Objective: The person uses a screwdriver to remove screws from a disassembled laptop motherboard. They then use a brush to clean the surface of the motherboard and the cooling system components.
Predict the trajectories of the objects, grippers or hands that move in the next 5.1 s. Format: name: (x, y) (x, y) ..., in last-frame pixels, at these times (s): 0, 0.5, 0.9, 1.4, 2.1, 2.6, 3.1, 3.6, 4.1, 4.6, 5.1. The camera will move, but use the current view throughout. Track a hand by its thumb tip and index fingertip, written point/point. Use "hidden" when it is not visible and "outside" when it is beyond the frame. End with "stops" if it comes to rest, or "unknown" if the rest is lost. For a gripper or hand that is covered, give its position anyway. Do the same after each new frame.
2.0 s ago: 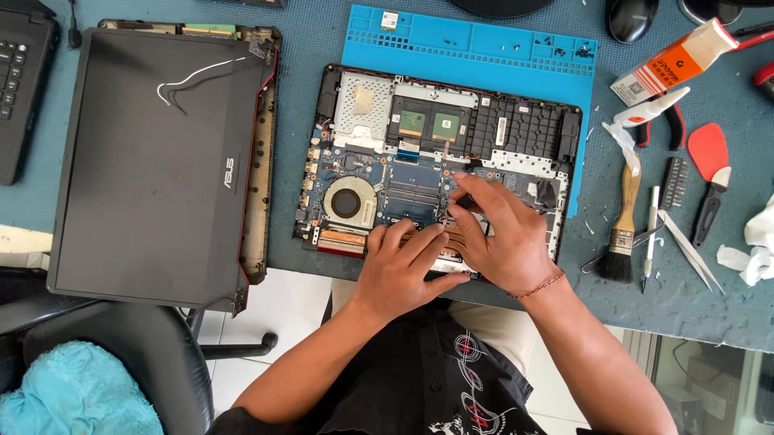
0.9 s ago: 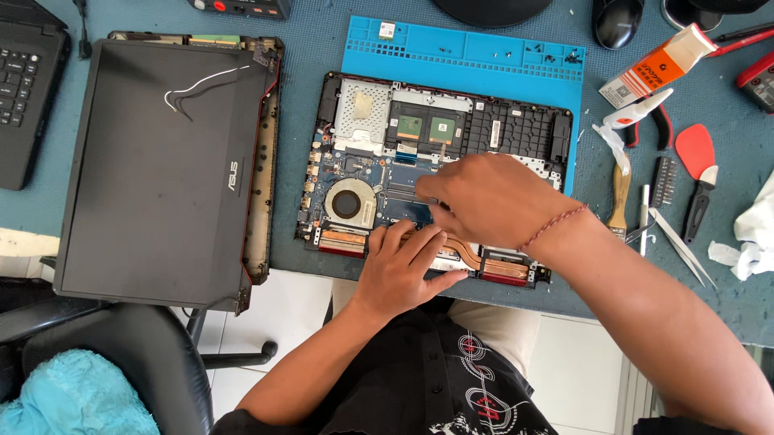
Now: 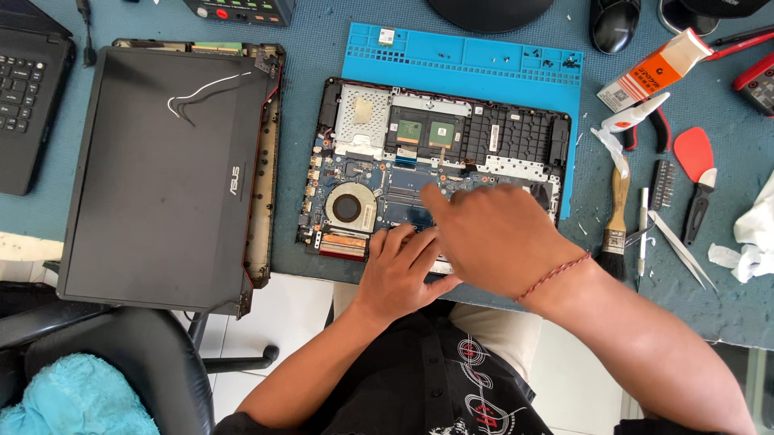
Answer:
right hand: (452, 236)/(451, 216) (449, 216)/(464, 210) (451, 216)/(469, 211) (454, 242)/(459, 232) (454, 237)/(459, 225) (445, 218)/(464, 203) (449, 223)/(462, 205) (455, 226)/(460, 210) (462, 222)/(468, 211) (462, 242)/(460, 223) (464, 230)/(470, 213)

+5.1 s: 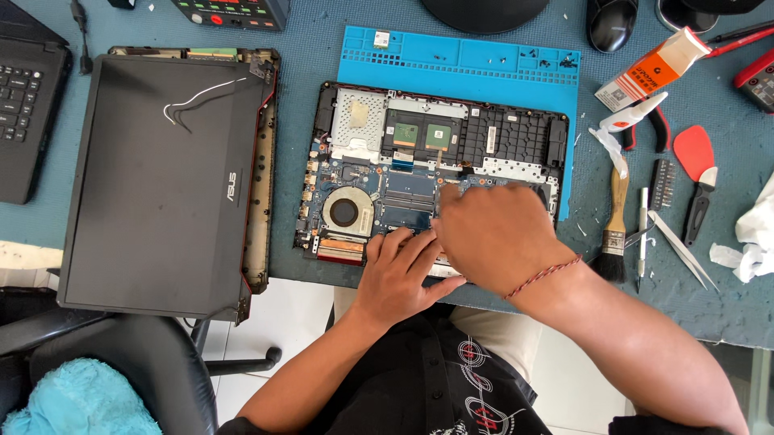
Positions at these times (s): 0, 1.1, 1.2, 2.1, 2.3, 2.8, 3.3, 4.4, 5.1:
black and red screwdriver: hidden (442, 221) hidden hidden hidden hidden hidden (519, 214) (508, 277)
left hand: (465, 278)/(441, 243) (464, 279)/(439, 242) (465, 279)/(439, 242) (463, 278)/(439, 243) (464, 278)/(439, 243) (463, 278)/(439, 243) (463, 278)/(437, 243) (455, 280)/(436, 245) (462, 277)/(463, 263)
right hand: (459, 234)/(465, 216) (453, 232)/(455, 199) (457, 231)/(451, 197) (451, 223)/(466, 209) (451, 231)/(453, 209) (450, 222)/(466, 209) (449, 226)/(462, 208) (518, 221)/(525, 212) (520, 257)/(510, 297)

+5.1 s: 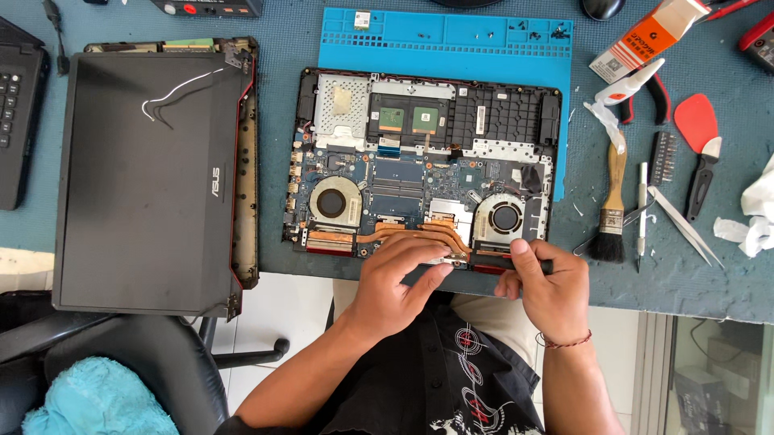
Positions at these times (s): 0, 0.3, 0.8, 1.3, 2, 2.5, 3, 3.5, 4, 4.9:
black and red screwdriver: (502, 262) (502, 267) (502, 268) (503, 269) (500, 263) (509, 265) (513, 280) (498, 284) (502, 265) (483, 239)
left hand: (451, 265)/(451, 251) (450, 258)/(454, 250) (452, 263)/(453, 251) (450, 265)/(458, 256) (448, 257)/(456, 256) (434, 252)/(437, 245) (435, 259)/(437, 251) (428, 255)/(430, 250) (427, 252)/(427, 247) (452, 267)/(437, 259)
right hand: (513, 242)/(504, 282) (513, 243)/(505, 288) (498, 259)/(499, 257) (501, 271)/(510, 266) (499, 267)/(510, 261) (509, 272)/(520, 264) (512, 291)/(522, 283) (501, 294)/(510, 285) (500, 271)/(514, 260) (481, 243)/(475, 220)

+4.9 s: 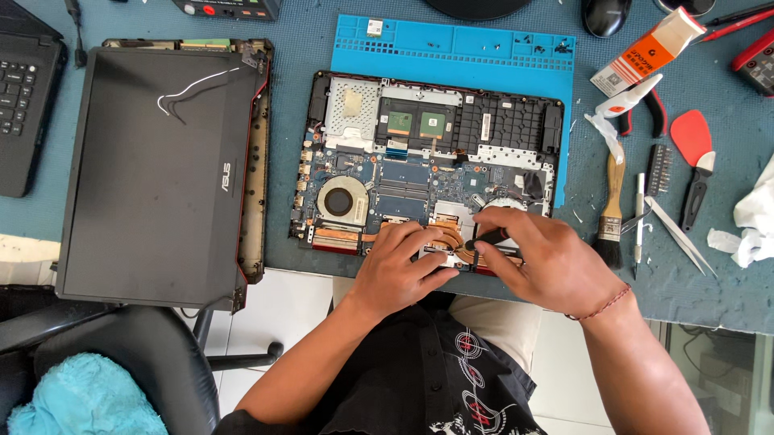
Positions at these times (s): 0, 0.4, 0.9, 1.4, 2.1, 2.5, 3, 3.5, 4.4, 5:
black and red screwdriver: (487, 238) (474, 244) hidden hidden hidden (460, 253) hidden hidden hidden hidden
right hand: (485, 242)/(480, 219) (470, 248)/(463, 228) (438, 256)/(461, 247) (461, 270)/(462, 259) (462, 256)/(473, 241) (472, 264)/(481, 248) (470, 256)/(487, 253) (472, 280)/(469, 265) (473, 274)/(468, 260) (493, 265)/(460, 236)

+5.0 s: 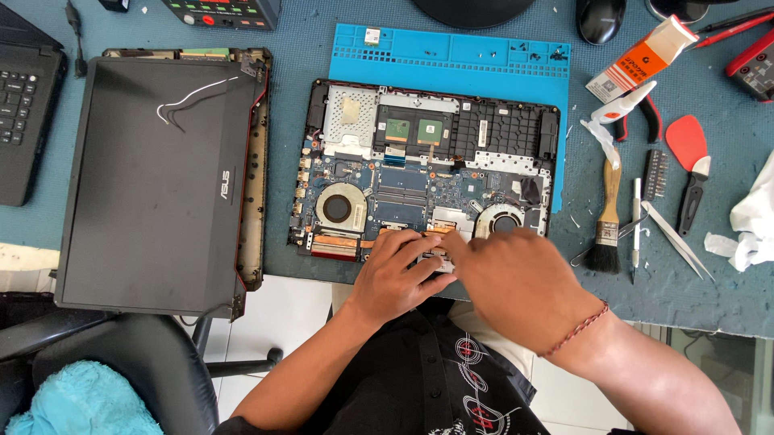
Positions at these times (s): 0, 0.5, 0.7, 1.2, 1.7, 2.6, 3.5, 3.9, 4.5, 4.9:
right hand: (490, 269)/(457, 241) (487, 271)/(448, 235) (453, 264)/(483, 249) (480, 264)/(476, 245) (461, 258)/(480, 249) (474, 276)/(472, 260) (474, 268)/(475, 253) (469, 261)/(475, 252) (478, 270)/(475, 258) (500, 263)/(500, 242)

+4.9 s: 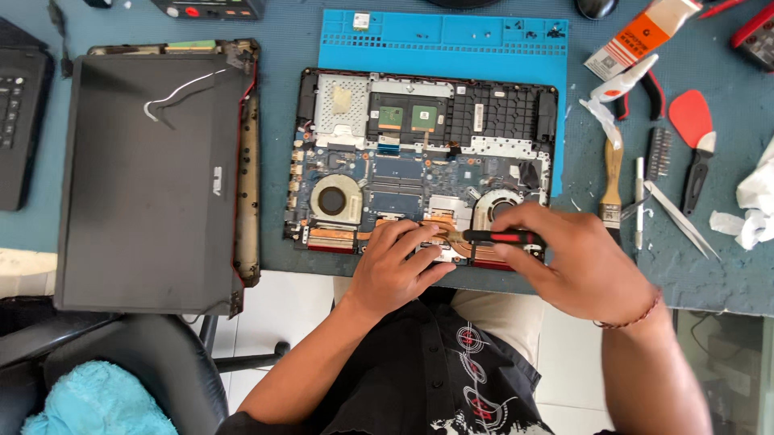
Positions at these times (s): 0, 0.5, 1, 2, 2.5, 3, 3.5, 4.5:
black and red screwdriver: (495, 237) (514, 251) (506, 263) (443, 268) (451, 260) (453, 278) (450, 273) (422, 199)
left hand: (455, 264)/(433, 254) (467, 265)/(453, 239) (476, 264)/(479, 260) (398, 283)/(396, 276) (374, 270)/(371, 266) (390, 290)/(388, 283) (387, 286)/(383, 280) (410, 257)/(391, 223)
right hand: (499, 251)/(499, 230) (521, 264)/(523, 241) (506, 277)/(508, 253) (448, 276)/(448, 263) (459, 266)/(459, 254) (461, 283)/(459, 275) (454, 271)/(455, 273) (418, 200)/(416, 185)

